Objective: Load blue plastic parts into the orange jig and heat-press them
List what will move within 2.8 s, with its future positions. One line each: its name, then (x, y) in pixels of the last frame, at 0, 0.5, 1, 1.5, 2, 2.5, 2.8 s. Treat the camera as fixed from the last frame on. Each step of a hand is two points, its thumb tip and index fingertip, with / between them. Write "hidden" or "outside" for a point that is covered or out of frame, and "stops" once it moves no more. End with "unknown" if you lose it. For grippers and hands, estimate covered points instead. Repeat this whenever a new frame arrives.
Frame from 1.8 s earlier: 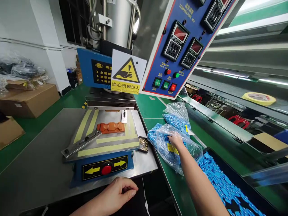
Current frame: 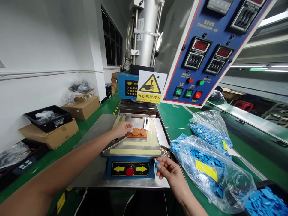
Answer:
small blue plastic part: (156, 166) (151, 152) (139, 130) stops
left hand: (132, 129)/(133, 129) (131, 130)/(133, 130) (132, 131)/(132, 130) (130, 130)/(133, 129) (130, 130)/(133, 130) (112, 128)/(115, 124) (97, 162)/(102, 160)
right hand: (157, 164)/(156, 161) (152, 149)/(151, 148) (138, 128)/(139, 130) (139, 130)/(135, 130) (139, 130)/(136, 132) (155, 139)/(153, 137) (156, 171)/(155, 167)

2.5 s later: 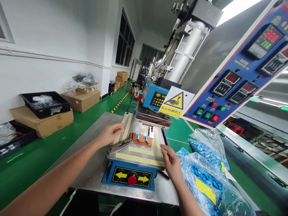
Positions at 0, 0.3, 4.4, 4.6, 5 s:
left hand: (122, 132)/(124, 127) (101, 165)/(104, 163) (105, 148)/(107, 148) (104, 151)/(106, 149) (103, 168)/(104, 158)
right hand: (163, 152)/(160, 148) (160, 184)/(158, 180) (182, 200)/(180, 198) (174, 188)/(171, 183) (168, 180)/(168, 166)

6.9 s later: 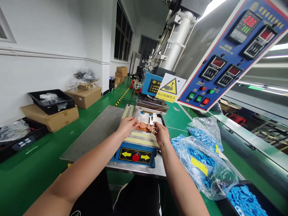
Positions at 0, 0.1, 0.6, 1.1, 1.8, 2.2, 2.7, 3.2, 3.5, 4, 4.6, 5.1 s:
small blue plastic part: (142, 112) (142, 112) (143, 113) (140, 118) (131, 124) (115, 121) (110, 122) (117, 124) (125, 123) (137, 121) (139, 124) (139, 124)
left hand: (139, 116)/(138, 119) (141, 113)/(140, 116) (143, 111)/(141, 113) (140, 119)/(139, 120) (130, 124)/(130, 126) (116, 120)/(114, 123) (110, 122)/(109, 125) (116, 123)/(116, 126) (124, 123)/(124, 126) (134, 121)/(134, 123) (138, 121)/(136, 124) (140, 124)/(140, 124)
right hand: (155, 121)/(154, 123) (154, 117)/(153, 119) (150, 118)/(149, 119) (151, 124)/(150, 128) (143, 132)/(141, 131) (140, 126)/(138, 126) (126, 121)/(127, 122) (144, 127)/(146, 127) (147, 124)/(147, 122) (149, 126)/(147, 122) (162, 135)/(159, 132) (154, 128)/(152, 126)

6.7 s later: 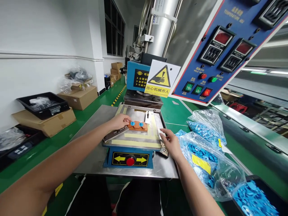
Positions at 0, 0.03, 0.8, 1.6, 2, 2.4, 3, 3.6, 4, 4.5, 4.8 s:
left hand: (129, 123)/(131, 122) (129, 123)/(131, 122) (131, 123)/(132, 125) (134, 124)/(133, 123) (133, 125)/(133, 124) (133, 124)/(133, 123) (125, 121)/(128, 119) (117, 149)/(123, 146) (128, 154)/(134, 150) (133, 157)/(140, 155) (135, 156)/(140, 155)
right hand: (161, 133)/(159, 130) (164, 136)/(162, 133) (194, 153)/(191, 153) (172, 153)/(168, 152) (146, 128)/(144, 126) (141, 124)/(140, 124) (166, 141)/(163, 140) (163, 147)/(158, 146) stops

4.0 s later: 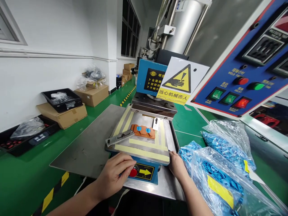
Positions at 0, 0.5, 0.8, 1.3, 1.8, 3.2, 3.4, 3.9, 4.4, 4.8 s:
left hand: (131, 167)/(138, 163) (136, 170)/(144, 170) (139, 170)/(145, 170) (151, 162)/(156, 161) (160, 156)/(167, 155) (140, 125)/(141, 127) (140, 125)/(142, 127) (135, 125)/(140, 128) (137, 127)/(141, 130) (138, 125)/(142, 128)
right hand: (170, 158)/(166, 157) (169, 159)/(165, 156) (169, 158)/(166, 157) (179, 148)/(180, 147) (165, 158)/(167, 154) (163, 156)/(163, 156) stops

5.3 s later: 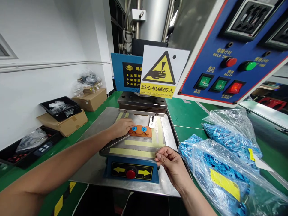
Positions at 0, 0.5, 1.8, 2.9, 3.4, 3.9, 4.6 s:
left hand: (133, 125)/(137, 128) (132, 126)/(137, 127) (149, 161)/(154, 162) (133, 130)/(134, 133) (134, 128)/(135, 128) (133, 127)/(136, 130) (132, 130)/(135, 131)
right hand: (158, 154)/(158, 155) (160, 155)/(161, 154) (153, 163)/(155, 161) (150, 162)/(152, 162) stops

